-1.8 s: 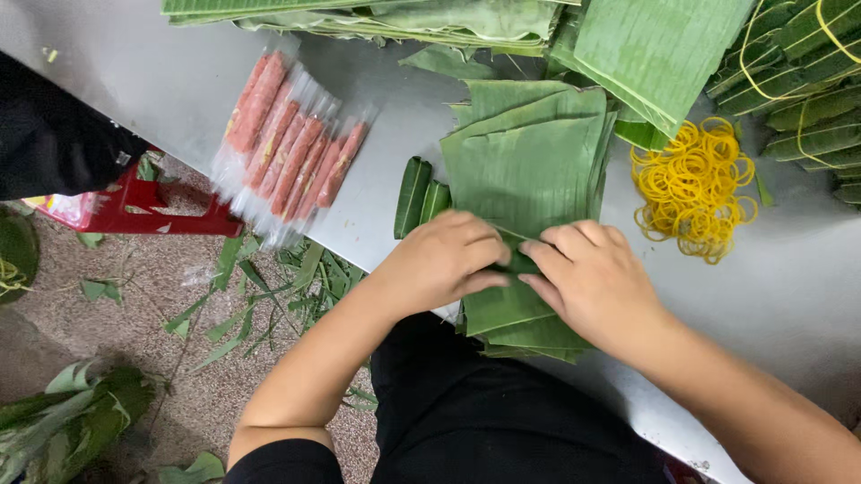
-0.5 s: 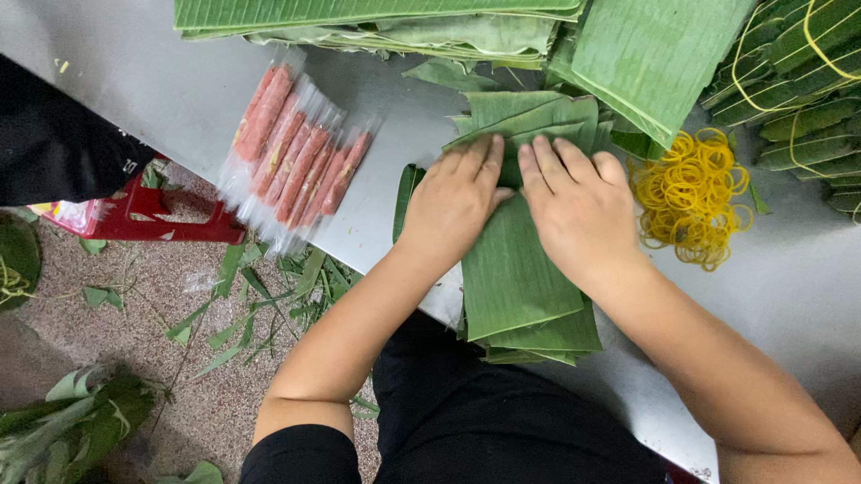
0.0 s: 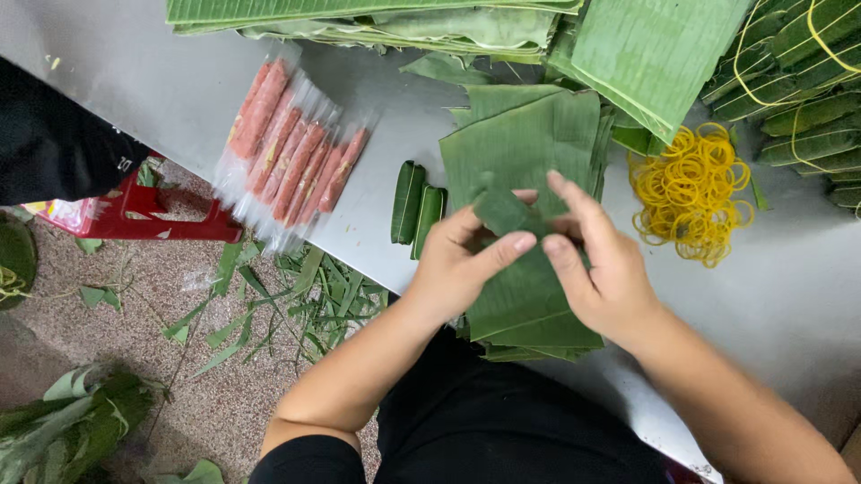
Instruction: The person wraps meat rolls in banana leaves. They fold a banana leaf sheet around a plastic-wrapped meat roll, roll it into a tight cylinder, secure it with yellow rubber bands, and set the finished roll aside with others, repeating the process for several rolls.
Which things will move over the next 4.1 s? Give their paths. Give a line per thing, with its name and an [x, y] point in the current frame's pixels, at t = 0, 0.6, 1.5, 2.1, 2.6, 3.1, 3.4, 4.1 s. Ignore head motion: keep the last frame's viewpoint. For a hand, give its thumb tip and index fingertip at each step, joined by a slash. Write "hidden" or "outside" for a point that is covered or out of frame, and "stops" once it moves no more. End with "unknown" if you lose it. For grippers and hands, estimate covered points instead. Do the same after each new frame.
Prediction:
rolled banana leaf parcel: [514, 221] [544, 299] [544, 319] [548, 320] [570, 312] [498, 245] [545, 284] [498, 261]
yellow rubber band: hidden hidden hidden hidden hidden [723, 178] [562, 255] [496, 282]
left hand: [526, 243]/[524, 200] [516, 338]/[532, 229] [514, 333]/[551, 280] [519, 357]/[560, 279] [556, 362]/[545, 263] [525, 292]/[468, 198] [531, 343]/[514, 218] [500, 320]/[477, 200]
right hand: [541, 240]/[549, 178] [543, 342]/[552, 244] [534, 338]/[525, 324] [562, 292]/[546, 275] [598, 261]/[574, 252] [716, 199]/[725, 183] [576, 260]/[577, 246] [524, 338]/[535, 336]

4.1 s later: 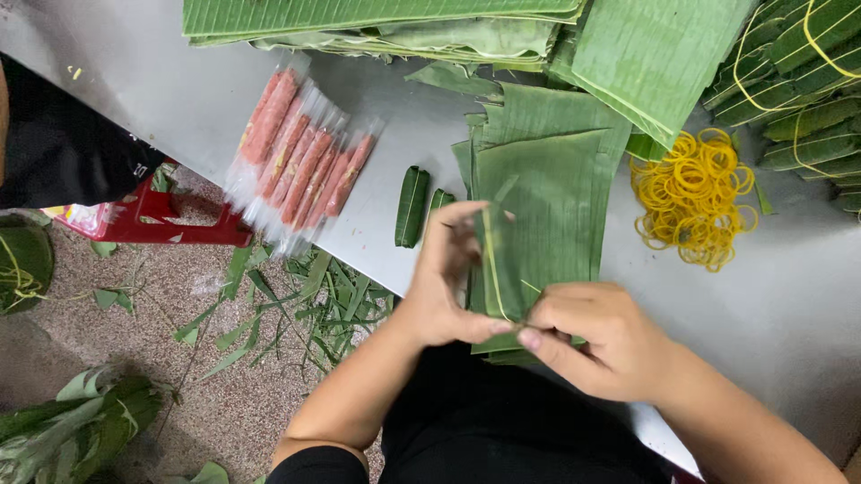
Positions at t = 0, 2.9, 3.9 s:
rolled banana leaf parcel: [500, 263] [366, 215] [366, 215]
large banana leaf: hidden [542, 59] [451, 27]
yellow rubber band: [499, 285] hidden [371, 207]
left hand: [504, 323]/[481, 205] [405, 125]/[441, 79] [240, 60]/[232, 53]

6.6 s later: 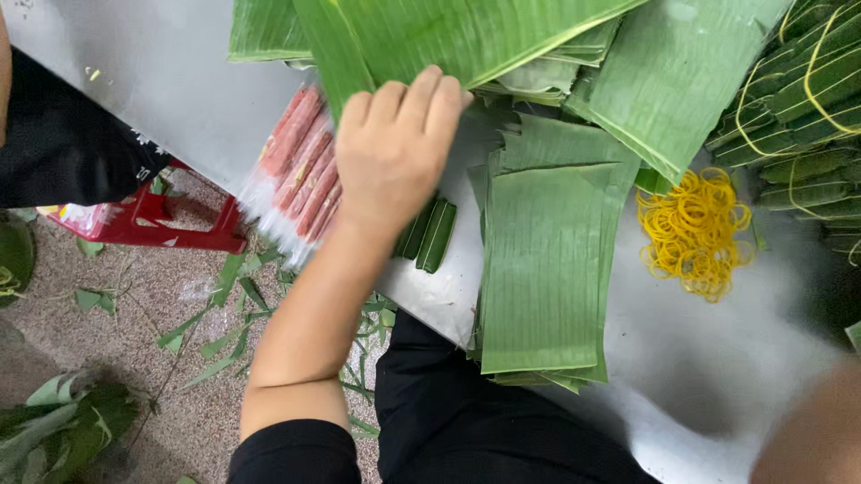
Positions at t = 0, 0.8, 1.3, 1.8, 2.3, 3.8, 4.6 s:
large banana leaf: [451, 34] [534, 100] [617, 65] [501, 74] [434, 24] [448, 33] [448, 33]
torn banana leaf strip: hidden [367, 134] [305, 131] [363, 157] [113, 305] [534, 257] [531, 261]
plastic-wrapped meat roll: [367, 191] [367, 191] [367, 191] [367, 191] [367, 191] [373, 179] [528, 299]
left hand: [460, 97]/[447, 78] [405, 163]/[413, 148] [291, 139]/[330, 112] [384, 175]/[386, 150] [88, 297]/[82, 260] [370, 192]/[357, 176] [485, 292]/[481, 290]
right hand: [777, 260]/[771, 207] [502, 169]/[506, 172] [553, 128]/[545, 118] [571, 99]/[560, 125] outside [524, 315]/[504, 283] [560, 306]/[563, 329]

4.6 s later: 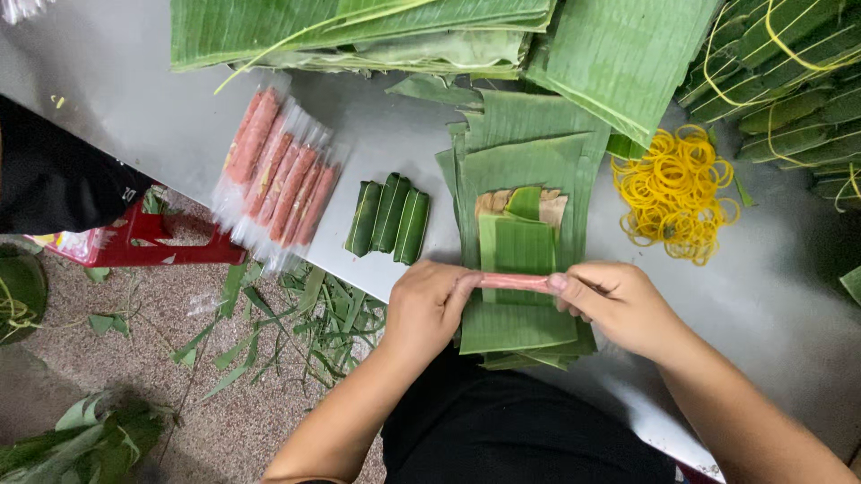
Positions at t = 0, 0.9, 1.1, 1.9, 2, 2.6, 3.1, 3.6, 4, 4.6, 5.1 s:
torn banana leaf strip: [518, 242] [519, 234] [518, 229] [521, 264] [523, 263] hidden hidden hidden hidden hidden hidden
banana leaf wrapping sheet: [521, 249] [521, 249] [521, 249] [525, 238] [527, 238] [519, 232] [518, 210] [518, 196] [525, 252] [531, 308] [520, 333]
left hand: [475, 278]/[472, 276] [505, 279]/[505, 253] [506, 263]/[501, 241] [510, 292]/[512, 277] [508, 275]/[509, 260] [506, 264]/[505, 245] [509, 240]/[505, 210] [507, 224]/[505, 174] [520, 270]/[521, 223] [513, 348]/[515, 235] [515, 342]/[527, 264]
right hand: [553, 284]/[559, 307] [540, 281]/[538, 253] [537, 268]/[534, 244] [533, 297]/[538, 277] [531, 291]/[536, 270] [528, 282]/[528, 252] [530, 247]/[528, 213] [528, 226]/[534, 184] [545, 259]/[537, 203] [535, 352]/[540, 262] [517, 362]/[513, 303]

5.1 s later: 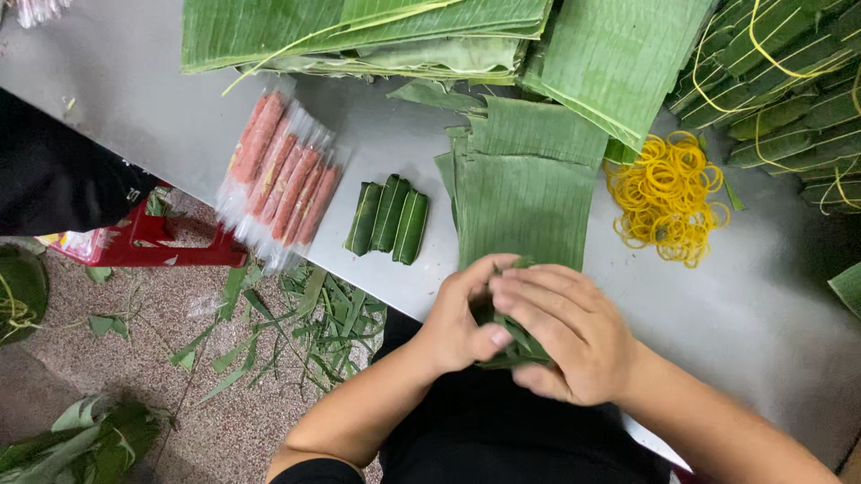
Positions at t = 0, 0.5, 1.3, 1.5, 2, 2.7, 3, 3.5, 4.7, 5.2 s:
large banana leaf: [408, 20] [408, 20] [408, 20] [408, 20] [408, 20] [408, 20] [408, 20] [408, 20] hidden [525, 108]
banana leaf wrapping sheet: [514, 327] [510, 344] [564, 322] [558, 322] [546, 316] [480, 261] [465, 251] [504, 333] [367, 210] [358, 216]
yellow rubber band: hidden hidden hidden hidden [713, 183] [497, 301] [494, 284] [523, 322] hidden [356, 216]
left hand: [512, 342]/[524, 266] [500, 321]/[554, 322] [554, 367]/[555, 263] [549, 373]/[547, 267] [542, 374]/[534, 255] [499, 320]/[476, 216] [457, 273]/[478, 207] [535, 359]/[478, 285] [387, 270]/[387, 206] [401, 183]/[432, 140]
right hand: [513, 362]/[510, 303] [508, 338]/[509, 310] [569, 270]/[548, 268] [611, 239]/[604, 235] [688, 199]/[691, 202] [526, 341]/[531, 341] [521, 350]/[518, 333] [540, 315]/[516, 263] unknown

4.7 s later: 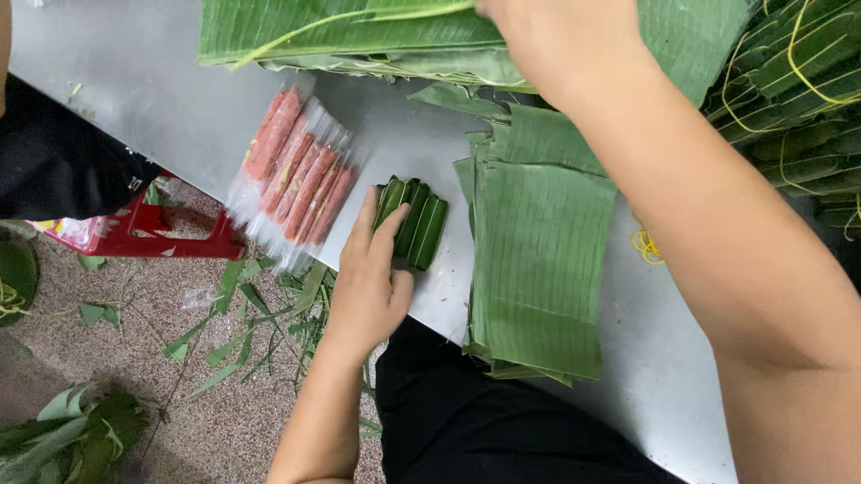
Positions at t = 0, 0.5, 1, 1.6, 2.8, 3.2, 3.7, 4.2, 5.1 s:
large banana leaf: hidden [545, 117] [541, 166] [503, 196] [148, 263] [514, 303] [546, 329] [545, 258] [544, 263]
plastic-wrapped meat roll: [331, 206] [331, 206] [331, 206] [331, 206] [331, 206] [331, 206] [331, 206] [331, 206] [522, 294]
left hand: [394, 272]/[398, 208] [416, 186]/[446, 143] [362, 209]/[387, 219] [472, 206]/[478, 185] [193, 262]/[171, 213] [468, 288]/[494, 282] [537, 319]/[545, 311] [440, 266]/[433, 238] [484, 285]/[501, 286]

